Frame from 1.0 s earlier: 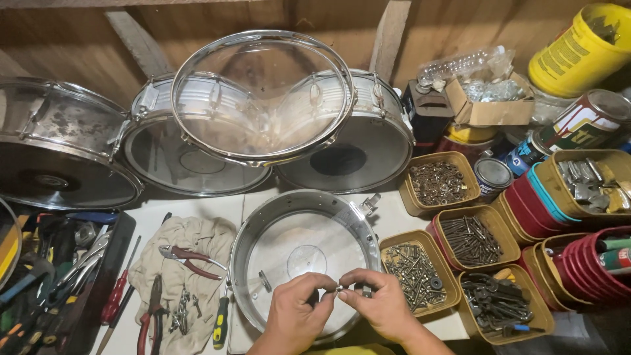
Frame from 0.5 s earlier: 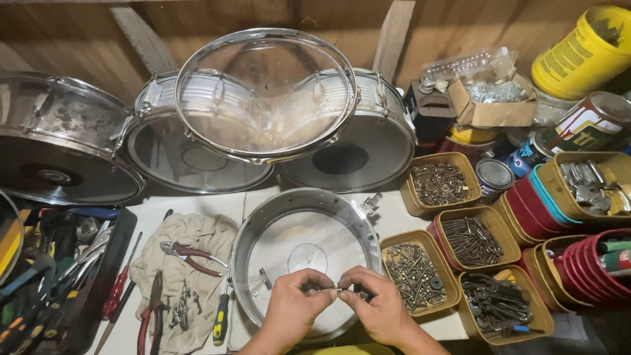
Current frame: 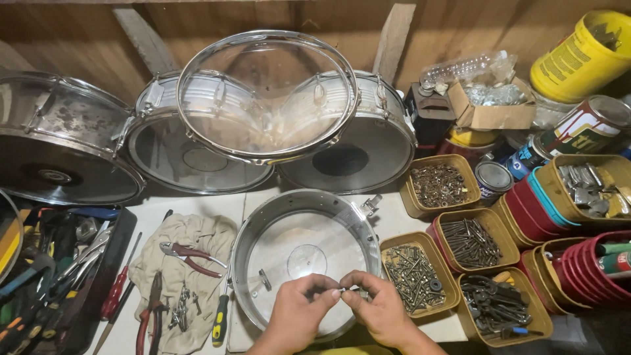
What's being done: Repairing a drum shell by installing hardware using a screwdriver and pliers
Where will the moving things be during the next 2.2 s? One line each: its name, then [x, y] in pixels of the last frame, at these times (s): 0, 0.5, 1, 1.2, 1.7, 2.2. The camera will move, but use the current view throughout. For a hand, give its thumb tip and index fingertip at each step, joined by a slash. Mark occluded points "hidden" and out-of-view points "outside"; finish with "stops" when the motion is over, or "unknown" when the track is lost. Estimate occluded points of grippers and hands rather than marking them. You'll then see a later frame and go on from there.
right hand: [343, 293]/[343, 287] [342, 292]/[341, 286] [348, 287]/[347, 298] [349, 284]/[351, 302] [351, 280]/[347, 295] [346, 290]/[344, 292]

